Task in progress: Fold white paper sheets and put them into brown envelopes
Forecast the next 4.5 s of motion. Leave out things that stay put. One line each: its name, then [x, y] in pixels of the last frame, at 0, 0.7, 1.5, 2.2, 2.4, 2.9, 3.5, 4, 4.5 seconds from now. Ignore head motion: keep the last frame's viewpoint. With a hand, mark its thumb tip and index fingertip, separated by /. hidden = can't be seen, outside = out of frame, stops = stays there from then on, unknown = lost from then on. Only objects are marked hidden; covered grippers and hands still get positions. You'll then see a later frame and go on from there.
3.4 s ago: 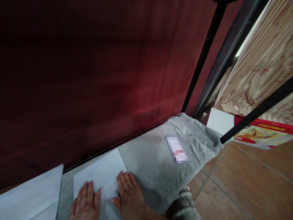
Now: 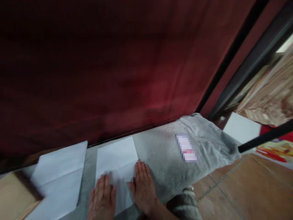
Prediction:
white paper sheet: [117, 172] [117, 172] [117, 172] [117, 172] [117, 172] [117, 172] [117, 172] [116, 178] [116, 190]
right hand: [129, 184]/[136, 166] [132, 184]/[135, 168] [121, 165]/[121, 155] [125, 187]/[127, 171] [129, 190]/[133, 173] [132, 190]/[135, 173] [132, 191]/[136, 173] [143, 187]/[138, 176] [150, 207]/[133, 199]

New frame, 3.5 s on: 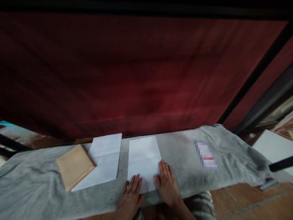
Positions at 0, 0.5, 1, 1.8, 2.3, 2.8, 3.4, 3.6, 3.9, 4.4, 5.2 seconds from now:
white paper sheet: [144, 161] [144, 163] [145, 171] [146, 161] [145, 156] [145, 159] [145, 159] [145, 159] [146, 159] [147, 159] [144, 156]
left hand: [137, 194]/[142, 180] [130, 193]/[140, 182] [127, 205]/[137, 190] [127, 174]/[129, 174] [129, 164]/[130, 167] [129, 166]/[129, 165] [139, 160]/[138, 151] [138, 159]/[134, 150] [139, 158]/[135, 150] [140, 158]/[138, 149] [138, 160]/[140, 152]
right hand: [156, 176]/[160, 164] [165, 177]/[161, 167] [171, 194]/[157, 183] [161, 169]/[160, 169] [159, 158]/[161, 159] [158, 158]/[159, 151] [145, 157]/[146, 148] [149, 156]/[152, 147] [153, 157]/[157, 147] [153, 156]/[157, 147] [146, 156]/[150, 146]

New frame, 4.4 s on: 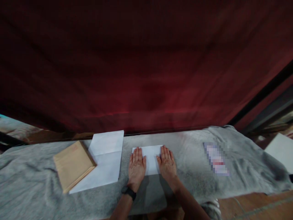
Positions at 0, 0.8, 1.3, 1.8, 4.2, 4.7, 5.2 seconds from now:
white paper sheet: [151, 160] [148, 157] [149, 158] [151, 156] [151, 151] [151, 152] [149, 156]
right hand: [158, 158]/[162, 148] [151, 157]/[155, 147] [158, 157]/[163, 147] [159, 158]/[165, 147] [152, 154]/[157, 145] stops

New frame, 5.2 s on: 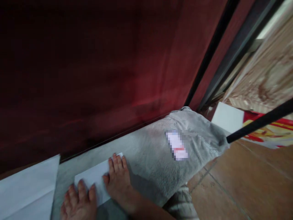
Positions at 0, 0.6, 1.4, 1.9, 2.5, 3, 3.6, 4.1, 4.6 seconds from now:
white paper sheet: [98, 181] [101, 185] [99, 189] [93, 192] [95, 191] [101, 198] [103, 194] [106, 190] [106, 191]
right hand: [104, 176]/[111, 159] [110, 177]/[114, 161] [105, 201]/[105, 183] [98, 214]/[100, 190] [103, 200]/[99, 193] [110, 219]/[111, 215] [111, 203]/[108, 187] [114, 203]/[109, 188] [111, 192]/[114, 175]

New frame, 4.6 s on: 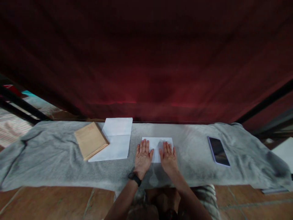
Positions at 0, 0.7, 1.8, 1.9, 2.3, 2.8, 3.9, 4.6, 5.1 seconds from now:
left hand: [151, 151]/[148, 142] [150, 151]/[149, 142] [152, 151]/[154, 143] [152, 151]/[154, 143] [152, 152]/[155, 143] [156, 151]/[157, 142] [157, 173]/[160, 162] [158, 178]/[161, 166] [157, 177]/[160, 167]
right hand: [161, 152]/[163, 144] [163, 149]/[165, 141] [155, 149]/[155, 142] [154, 148]/[154, 141] [155, 155]/[155, 146] [157, 168]/[156, 157] [163, 169]/[157, 163] [156, 151]/[155, 144] [159, 164]/[156, 156]

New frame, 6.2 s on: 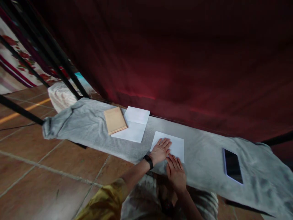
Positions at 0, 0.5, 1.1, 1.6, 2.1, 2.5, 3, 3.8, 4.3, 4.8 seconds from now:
white paper sheet: [168, 147] [168, 147] [168, 146] [169, 145] [169, 144] [168, 145] [169, 146] [168, 145] [161, 126] [175, 145]
left hand: [170, 151]/[172, 144] [169, 153]/[171, 146] [168, 147]/[171, 140] [161, 146]/[160, 137] [159, 148]/[157, 138] [159, 149]/[157, 140] [161, 151]/[160, 144] [159, 144]/[157, 143] [156, 138]/[155, 138] [166, 149]/[166, 148]
right hand: [169, 166]/[166, 158] [169, 166]/[166, 159] [169, 165]/[166, 158] [170, 163]/[166, 156] [164, 149]/[167, 142] [174, 153]/[178, 146] [174, 155]/[178, 147] [174, 154]/[178, 146] [179, 157]/[180, 148] [180, 157]/[180, 149]

